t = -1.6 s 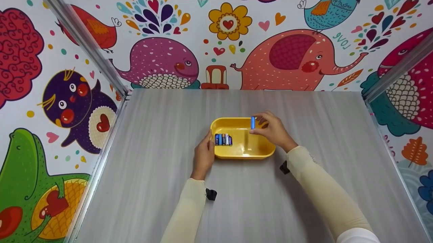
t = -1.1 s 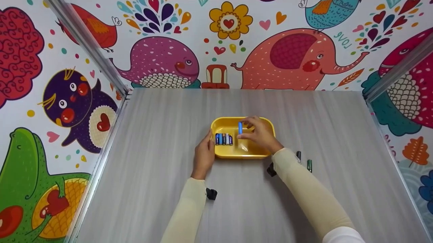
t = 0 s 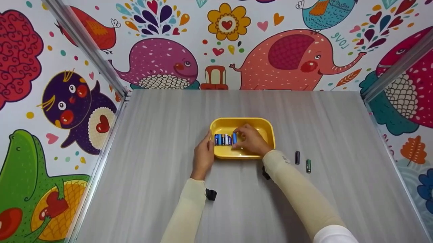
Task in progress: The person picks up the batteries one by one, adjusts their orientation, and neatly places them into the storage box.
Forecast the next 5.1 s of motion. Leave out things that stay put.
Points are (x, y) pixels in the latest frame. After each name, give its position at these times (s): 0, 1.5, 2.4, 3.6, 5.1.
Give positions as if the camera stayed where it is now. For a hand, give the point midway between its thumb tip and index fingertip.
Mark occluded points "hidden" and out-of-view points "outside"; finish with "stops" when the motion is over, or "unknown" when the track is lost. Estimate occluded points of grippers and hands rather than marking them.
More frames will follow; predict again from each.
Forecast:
right hand: (232, 143) (233, 138) (274, 131) (295, 154) (295, 163)

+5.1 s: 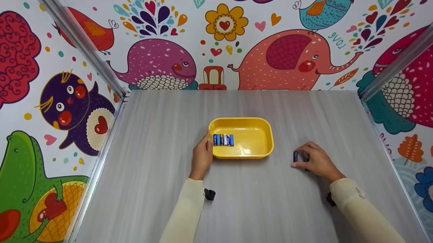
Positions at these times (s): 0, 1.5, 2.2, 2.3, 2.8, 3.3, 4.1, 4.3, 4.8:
dark navy battery: (295, 157) (270, 133) (248, 127) (246, 127) (239, 132) (236, 136) stops
right hand: (293, 162) (267, 138) (245, 132) (243, 132) (237, 137) (234, 140) (233, 144) stops

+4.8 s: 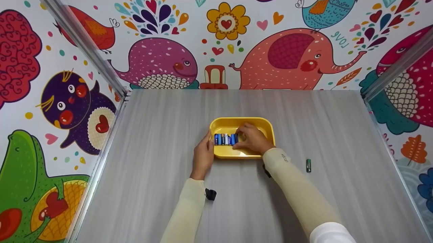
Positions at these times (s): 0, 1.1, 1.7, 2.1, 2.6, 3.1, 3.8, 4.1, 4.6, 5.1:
green battery: (309, 165) (309, 165) (309, 165) (309, 165) (309, 165) (308, 165) (304, 162) (300, 158) (286, 146) (266, 135)
right hand: (234, 144) (270, 138) (299, 152) (305, 165) (305, 172) (305, 171) (300, 169) (296, 165) (283, 151) (263, 140)

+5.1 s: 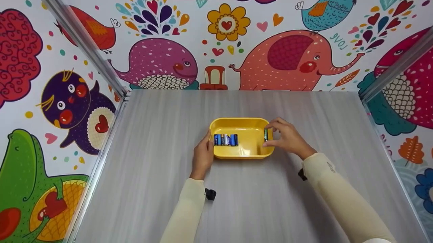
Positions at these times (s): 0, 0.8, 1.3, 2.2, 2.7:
green battery: (266, 135) (245, 132) (241, 134) (239, 137) (240, 138)
right hand: (262, 140) (243, 137) (238, 139) (236, 144) (236, 144)

